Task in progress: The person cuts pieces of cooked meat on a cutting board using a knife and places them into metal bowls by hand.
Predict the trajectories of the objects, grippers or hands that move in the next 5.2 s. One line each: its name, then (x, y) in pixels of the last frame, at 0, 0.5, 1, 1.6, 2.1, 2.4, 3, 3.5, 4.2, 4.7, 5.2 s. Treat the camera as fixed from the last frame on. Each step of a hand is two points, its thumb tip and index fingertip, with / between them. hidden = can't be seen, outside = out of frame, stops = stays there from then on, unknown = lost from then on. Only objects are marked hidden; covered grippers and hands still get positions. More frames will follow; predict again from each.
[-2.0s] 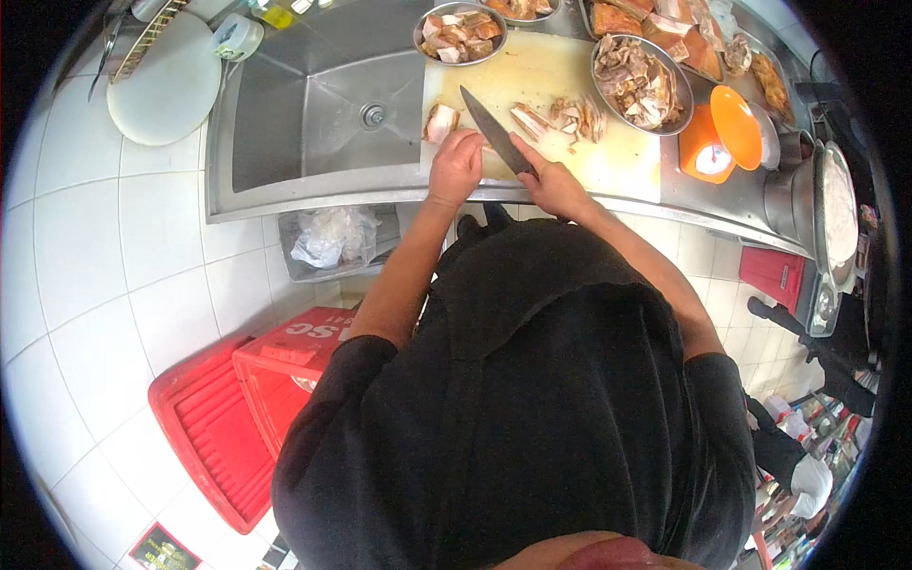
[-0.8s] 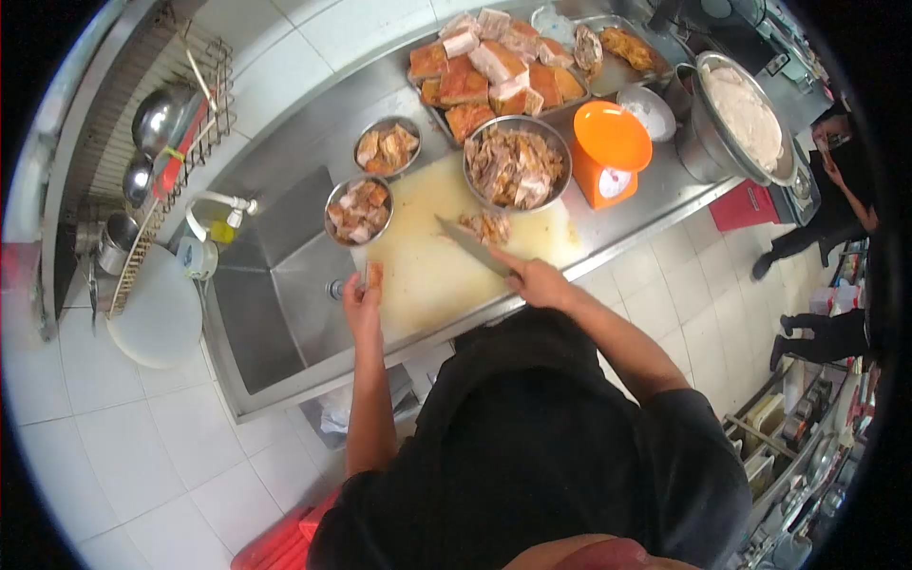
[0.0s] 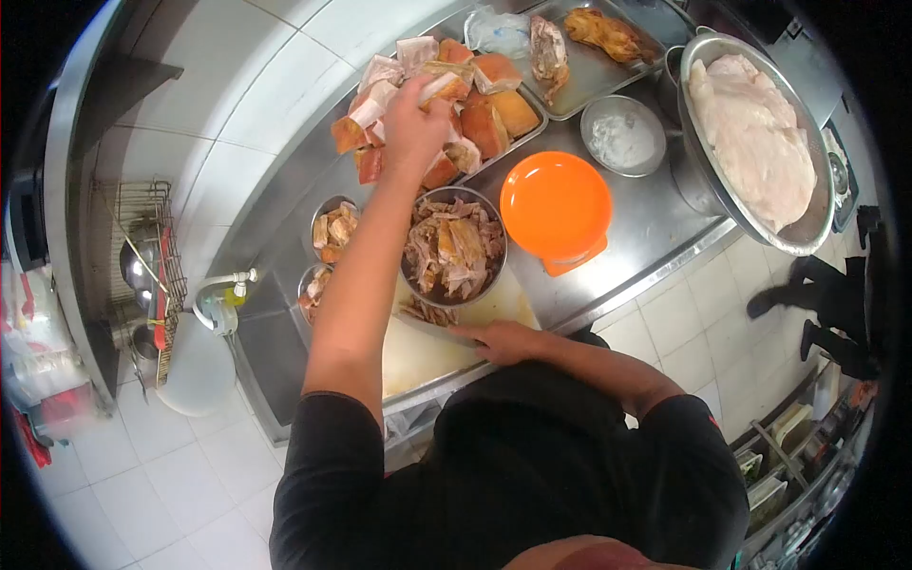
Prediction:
kitchen knife with wooden handle: (449, 333) (430, 325) (430, 338) (422, 346) (418, 344) (418, 358) (419, 357) (390, 378) (360, 386) (354, 381) (357, 379)
pork chunk with white fat: (445, 84) (377, 109) (366, 110) (366, 110) (366, 110) (366, 110) hidden hidden hidden hidden hidden
pink pork block with skin: hidden hidden (323, 241) (305, 231) (334, 334) (388, 345) (365, 337) (370, 360) (369, 357) stops
left hand: (440, 98)/(428, 77) (389, 120)/(381, 100) (322, 243)/(307, 224) (294, 235)/(290, 226) (320, 341)/(318, 323) (371, 351)/(369, 337) (366, 339)/(364, 333) (362, 362)/(363, 354) (365, 359)/(359, 348) stops
right hand: (478, 352)/(451, 328) (467, 352)/(439, 331) (458, 357)/(434, 326) (446, 368)/(427, 337) (446, 363)/(422, 334) (443, 372)/(419, 344) (439, 368)/(416, 341) (409, 392)/(390, 367) (384, 405)/(363, 380) (372, 393)/(350, 371) (377, 395)/(357, 370)

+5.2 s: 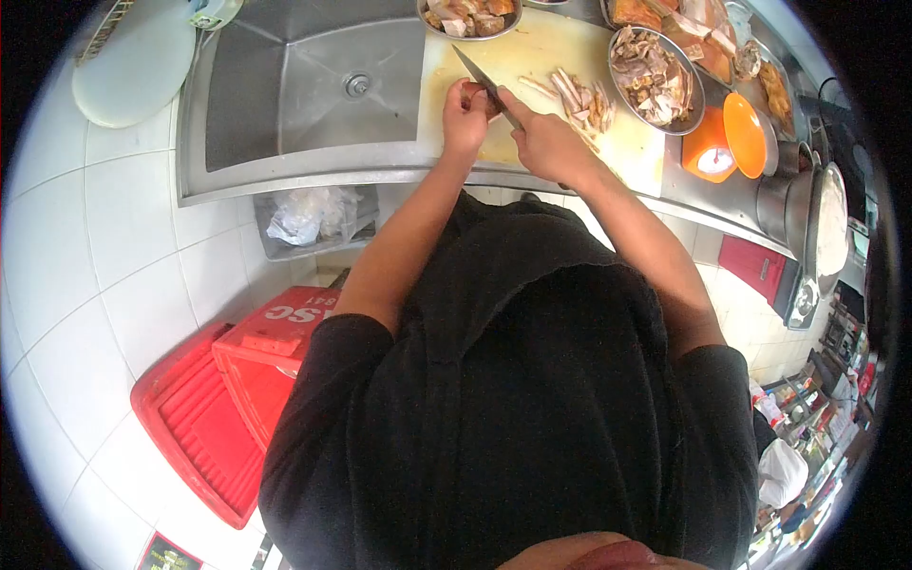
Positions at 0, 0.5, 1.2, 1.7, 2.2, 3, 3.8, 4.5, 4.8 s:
kitchen knife with wooden handle: (500, 103) (502, 101) (522, 124) (551, 126) (538, 107) (539, 109) (528, 101) (532, 113) (534, 113)
pink pork block with skin: (479, 97) (486, 96) (489, 98) (471, 114) (449, 110) stops
left hand: (481, 94)/(474, 83) (488, 91)/(484, 84) (489, 92)/(484, 84) (452, 106)/(441, 90) (507, 102)/(515, 91) (507, 112)/(515, 103) (505, 108)/(512, 101) (506, 116)/(512, 113) (507, 116)/(513, 113)
right hand: (522, 138)/(508, 93) (525, 136)/(509, 92) (535, 152)/(520, 107) (570, 166)/(568, 119) (565, 150)/(553, 106) (568, 153)/(553, 108) (552, 131)/(534, 88) (562, 153)/(540, 106) (556, 143)/(542, 100)

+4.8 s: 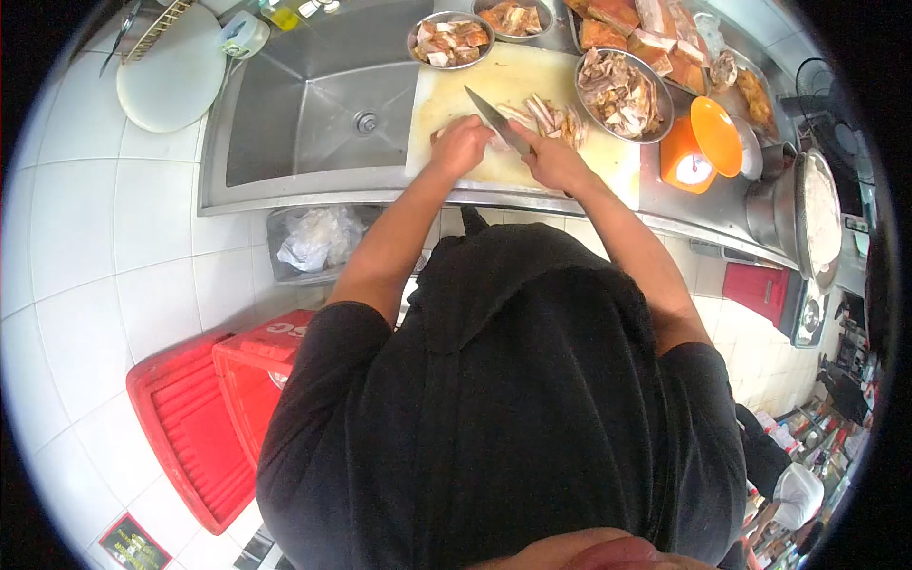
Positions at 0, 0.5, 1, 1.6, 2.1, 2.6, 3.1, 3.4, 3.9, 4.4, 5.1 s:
kitchen knife with wooden handle: (512, 137) (502, 139) (502, 138) (500, 146) (542, 142) (516, 144) (524, 152) stops
pink pork block with skin: (436, 137) (436, 137) (436, 137) (452, 145) (450, 148) (450, 148) (451, 143) (502, 112) (717, 44) hidden hidden
left hand: (484, 138)/(490, 136) (484, 138)/(486, 138) (485, 137)/(483, 137) (443, 110)/(438, 96) (416, 137)/(411, 122) (407, 148)/(402, 135) (390, 158)/(386, 143) (390, 158)/(385, 143) stops
right hand: (527, 159)/(512, 121) (519, 178)/(507, 138) (517, 172)/(504, 131) (513, 172)/(506, 133) (553, 174)/(549, 135) (505, 166)/(519, 152) (447, 161)/(452, 138) (498, 129)/(507, 103) (706, 39)/(727, 41) outside (488, 17)/(497, 16)

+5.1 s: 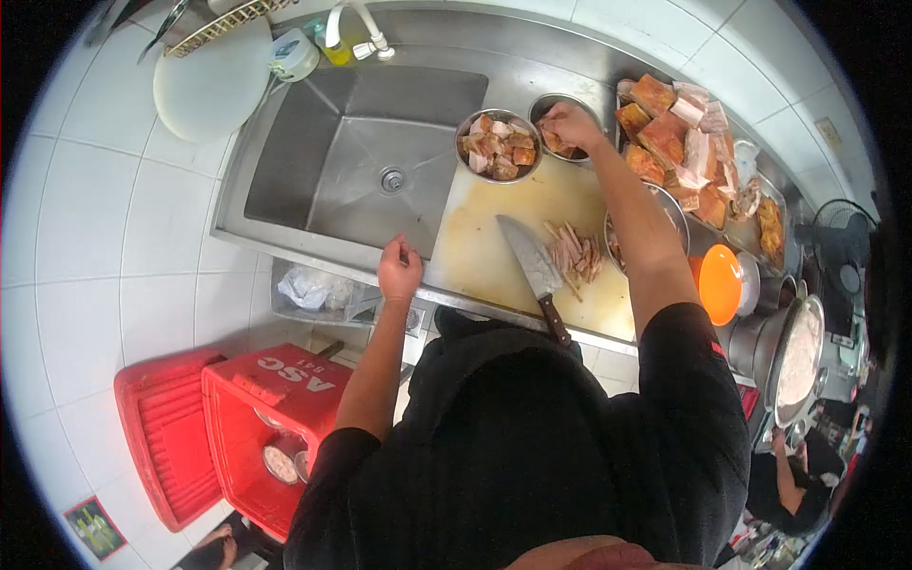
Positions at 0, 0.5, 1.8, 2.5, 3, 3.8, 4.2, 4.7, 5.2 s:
kitchen knife with wooden handle: (540, 276) (540, 276) (548, 275) (517, 278) (512, 279) (522, 276) (564, 303) (550, 275) (569, 262)
small fatty pork piece: (556, 131) (573, 151) (502, 272) (512, 274) (512, 274) (509, 272) (520, 269) (520, 225) (500, 161)
left hand: (411, 250)/(404, 235) (414, 254)/(410, 240) (492, 284)/(494, 267) (512, 288)/(507, 271) (511, 284)/(508, 270) (512, 281)/(508, 268) (514, 282)/(515, 260) (520, 245)/(521, 215) (500, 172)/(503, 144)
right hand: (541, 124)/(549, 123) (580, 146)/(590, 136) (559, 311)/(567, 280) (535, 324)/(528, 290) (536, 333)/(522, 290) (536, 313)/(532, 275) (564, 336)/(576, 300) (555, 313)/(564, 273) (575, 305)/(584, 265)

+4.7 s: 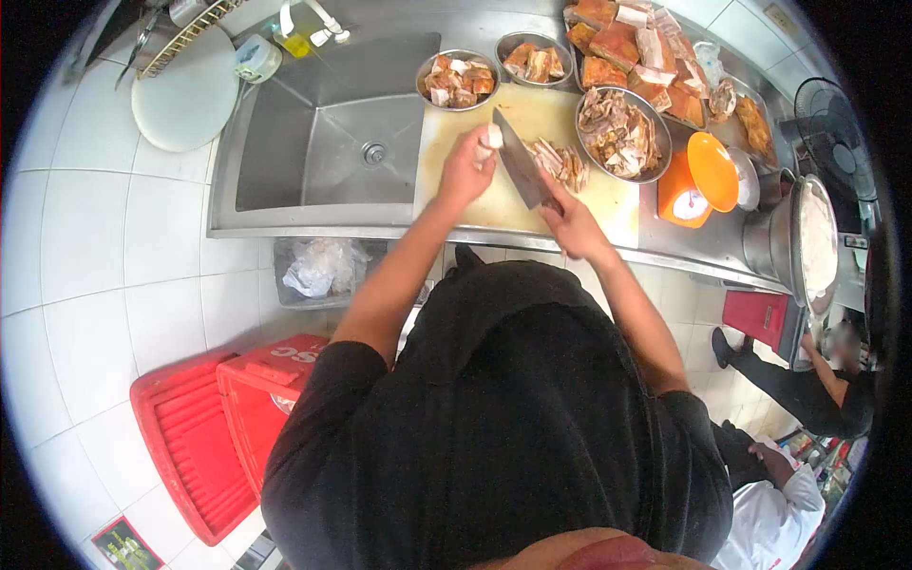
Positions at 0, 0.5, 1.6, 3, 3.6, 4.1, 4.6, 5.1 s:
kitchen knife with wooden handle: (530, 180) (549, 165) (546, 180) (519, 194) (516, 199) (521, 194) (512, 194) (509, 184)
small fatty pork piece: (489, 138) (457, 87) hidden hidden hidden hidden hidden hidden
narrow browned pork piece: hidden hidden (556, 65) (481, 182) (468, 180) (485, 179) stops
left hand: (494, 158)/(486, 127) (460, 97)/(456, 71) (550, 76)/(554, 63) (479, 196)/(472, 187) (467, 188)/(464, 184) (490, 184)/(474, 175) (484, 171)/(475, 161) (483, 170)/(477, 163)
right hand: (543, 211)/(543, 171) (563, 205)/(562, 162) (563, 232)/(557, 190) (538, 229)/(530, 190) (531, 232)/(528, 194) (532, 223)/(532, 187) (524, 225)/(521, 187) (525, 204)/(511, 167)

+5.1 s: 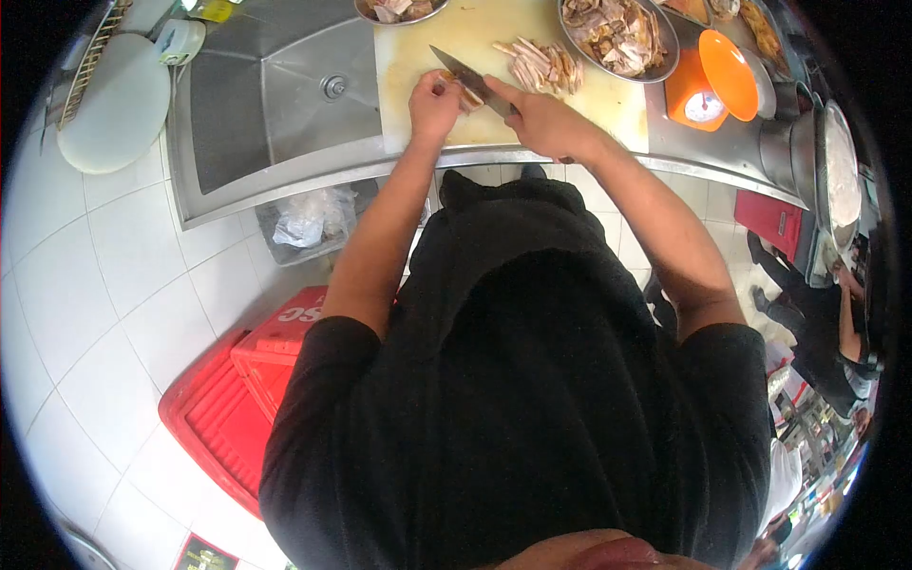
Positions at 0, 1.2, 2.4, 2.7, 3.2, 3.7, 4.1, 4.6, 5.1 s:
kitchen knife with wooden handle: (490, 97) (522, 93) (484, 90) (494, 92) (507, 83) (498, 104) (527, 80) (473, 103) (468, 108)
narrow browned pork piece: (462, 93) (447, 113) (439, 85) (438, 82) (443, 98) (449, 115) (443, 124) (454, 113) (454, 112)
left hand: (456, 83)/(448, 76) (437, 103)/(433, 81) (467, 90)/(468, 93) (471, 91)/(473, 90) (468, 96)/(469, 92) (451, 113)/(448, 94) (433, 131)/(431, 105) (452, 130)/(438, 109) (455, 124)/(448, 102)
right hand: (512, 117)/(489, 76) (535, 116)/(530, 75) (510, 128)/(489, 83) (517, 127)/(491, 80) (525, 125)/(517, 81) (521, 137)/(507, 92) (548, 125)/(543, 77) (508, 143)/(487, 99) (505, 148)/(480, 108)

